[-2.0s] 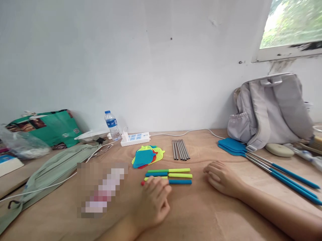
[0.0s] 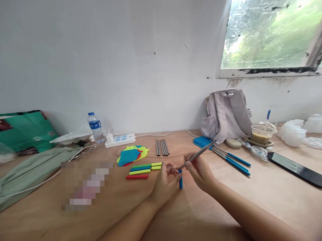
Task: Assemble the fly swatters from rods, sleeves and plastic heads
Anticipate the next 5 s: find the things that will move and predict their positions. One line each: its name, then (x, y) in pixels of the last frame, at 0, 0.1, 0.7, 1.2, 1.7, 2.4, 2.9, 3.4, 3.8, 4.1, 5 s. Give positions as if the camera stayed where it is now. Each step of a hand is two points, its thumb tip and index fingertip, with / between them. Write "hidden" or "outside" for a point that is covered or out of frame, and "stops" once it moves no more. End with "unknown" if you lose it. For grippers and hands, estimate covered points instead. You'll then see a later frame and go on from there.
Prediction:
blue sleeve: (181, 179) (181, 179) (183, 179) (185, 179) (190, 175) (197, 165) (200, 168) (198, 167) hidden hidden hidden
metal rod: (197, 155) (197, 154) (186, 162) (194, 158) (197, 162) (206, 144) (202, 154) (198, 147) (185, 159) (180, 163) (180, 162)
blue swatter head: (128, 156) (128, 156) (128, 156) (128, 156) (132, 155) (132, 155) (125, 149) (123, 144) (149, 161) (151, 164) (152, 166)
left hand: (181, 174)/(174, 168) (182, 174)/(175, 168) (186, 184)/(187, 183) (156, 162)/(159, 160) (128, 164)/(132, 155) (132, 158)/(134, 155) (119, 159)/(124, 149) (121, 150)/(117, 149) (144, 152)/(145, 150) (147, 155)/(150, 152) (148, 155)/(152, 154)
right hand: (188, 163)/(187, 162) (189, 162)/(188, 162) (183, 147)/(183, 157) (190, 154)/(189, 165) (191, 162)/(191, 169) (201, 146)/(199, 150) (195, 157)/(197, 162) (193, 153)/(193, 152) (188, 163)/(183, 161) (185, 166)/(177, 161) (187, 163)/(182, 161)

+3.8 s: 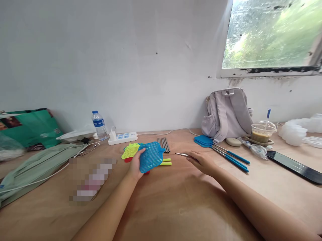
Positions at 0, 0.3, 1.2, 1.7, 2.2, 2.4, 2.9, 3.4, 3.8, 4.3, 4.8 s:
blue sleeve: hidden hidden hidden (206, 158) (208, 159) (208, 160) (208, 164) (203, 165) (221, 149) hidden hidden
metal rod: (185, 155) (180, 158) (181, 157) (181, 157) (186, 162) (186, 163) (188, 166) (187, 165) (205, 141) hidden hidden
blue swatter head: (151, 157) (153, 160) (154, 161) (154, 162) (159, 167) (159, 168) (163, 170) (160, 164) (185, 132) (202, 139) (203, 139)
left hand: (146, 149)/(147, 147) (149, 151)/(151, 149) (150, 152)/(153, 150) (150, 152)/(154, 150) (162, 161)/(163, 158) (163, 161)/(163, 159) (166, 165)/(166, 161) (161, 160)/(160, 157) (153, 157)/(153, 158) (150, 159)/(153, 161) (159, 166)/(164, 164)
right hand: (188, 159)/(183, 157) (185, 161)/(177, 157) (187, 159)/(182, 157) (187, 160)/(182, 159) (189, 163)/(185, 162) (188, 164)/(185, 163) (189, 168)/(188, 168) (194, 168)/(190, 165) (212, 146)/(210, 144) (209, 151)/(206, 147) (168, 150)/(167, 150)

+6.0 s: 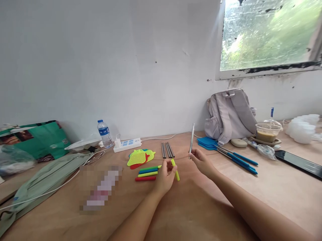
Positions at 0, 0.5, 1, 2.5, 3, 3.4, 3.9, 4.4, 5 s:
yellow-green sleeve: (175, 169) (180, 174) (181, 175) (201, 176) (199, 180) (205, 177) (212, 172) (213, 170) (213, 165)
metal rod: (192, 141) (191, 146) (185, 151) (203, 152) (195, 158) (181, 162) (181, 162) (181, 161) (186, 165)
yellow-green swatter head: (137, 158) (137, 158) (137, 158) (136, 154) (123, 149) (151, 158) (156, 162) (156, 162) (161, 166)
left hand: (177, 166)/(174, 165) (182, 172)/(182, 167) (171, 165)/(173, 165) (137, 157)/(140, 153) (123, 158)/(127, 151) (145, 153)/(146, 151) (159, 159)/(154, 160) (159, 160)/(153, 160) (164, 165)/(158, 154)
right hand: (189, 154)/(188, 155) (181, 162)/(181, 162) (180, 163)/(180, 169) (197, 160)/(197, 168) (192, 169)/(192, 174) (183, 167)/(181, 167) (183, 166)/(178, 163) (185, 165)/(180, 163) (185, 166)/(182, 166)

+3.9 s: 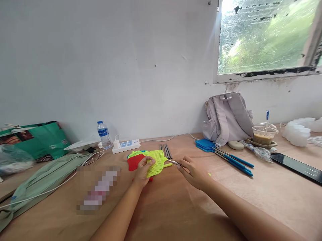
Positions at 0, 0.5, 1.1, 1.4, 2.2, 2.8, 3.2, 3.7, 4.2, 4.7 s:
yellow-green sleeve: (207, 173) (209, 171) (209, 166) (210, 171) (223, 168) (232, 165) stops
metal rod: (177, 163) (178, 162) (183, 166) (185, 170) (218, 152) (214, 150) stops
yellow-green swatter head: (153, 163) (153, 163) (158, 166) (161, 170) (203, 138) (197, 135) stops
yellow-green sleeve: (167, 165) (167, 165) (167, 165) (167, 165) (167, 165) (167, 165) (159, 146) (164, 139) (160, 133) (161, 131)
metal rod: (168, 151) (168, 151) (168, 151) (168, 151) (168, 151) (168, 151) (169, 151) (171, 150) (180, 141) (170, 143)
left hand: (156, 160)/(151, 161) (156, 161)/(151, 161) (161, 166)/(156, 155) (163, 170)/(155, 159) (142, 160)/(144, 161) (160, 172)/(165, 166) (166, 172)/(172, 163) (172, 171)/(175, 167) (167, 164)/(166, 160) (168, 163)/(168, 162)
right hand: (179, 166)/(175, 165) (181, 166)/(176, 164) (181, 167)/(179, 167) (183, 172)/(178, 172) (221, 155)/(220, 156) (187, 163)/(181, 161) (172, 159)/(169, 157) (174, 152)/(174, 153) (174, 142)/(175, 146) (166, 150)/(166, 151)

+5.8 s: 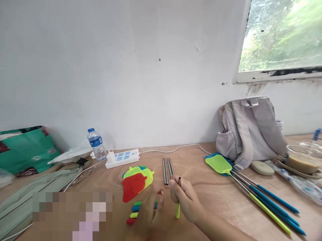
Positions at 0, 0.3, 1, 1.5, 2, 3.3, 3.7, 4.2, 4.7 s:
yellow-green sleeve: (178, 210) (179, 215) (180, 208) (179, 205) hidden (232, 172) (226, 166) (255, 186) (277, 202)
metal rod: (179, 187) (179, 194) (187, 183) (183, 183) (191, 169) (196, 180) (195, 176) (234, 173) (238, 175)
yellow-green swatter head: (145, 175) (138, 173) (142, 172) (144, 163) (166, 204) hidden hidden (209, 156) (217, 162)
left hand: (162, 196)/(166, 191) (153, 175)/(154, 173) (142, 157)/(143, 158) (135, 150)/(135, 148) (167, 170)/(165, 172) (176, 185)/(178, 194) (174, 182)/(175, 194) (162, 174)/(163, 177) (136, 171)/(134, 174)
right hand: (170, 181)/(176, 194) (170, 186)/(177, 199) (181, 176)/(185, 188) (183, 185)/(182, 190) (191, 171)/(186, 171) (196, 204)/(186, 193) (195, 194)/(187, 192) (234, 174)/(229, 172) (224, 175)/(220, 176)

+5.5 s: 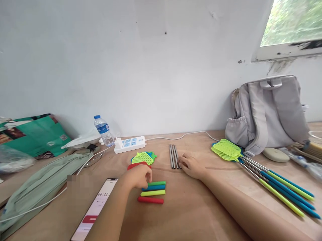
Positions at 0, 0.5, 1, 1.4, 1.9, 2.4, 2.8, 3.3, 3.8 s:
red sleeve: (151, 199) (160, 203) (191, 183) (190, 185) (191, 188) (192, 187) (194, 193) (201, 201) (204, 190)
metal rod: (178, 157) (188, 154) (211, 148) (202, 158) (199, 169) (198, 172) (209, 179) (220, 186) (211, 169)
red swatter head: (136, 167) (136, 167) (136, 167) (136, 167) (136, 167) (136, 167) (141, 175) (146, 174) hidden
left hand: (143, 188)/(150, 186) (155, 208)/(159, 200) (190, 193)/(193, 190) (188, 192)/(193, 189) (188, 190)/(189, 188) (189, 191)/(192, 189) (146, 161)/(145, 163) (150, 170)/(150, 166) (144, 161)/(144, 164)

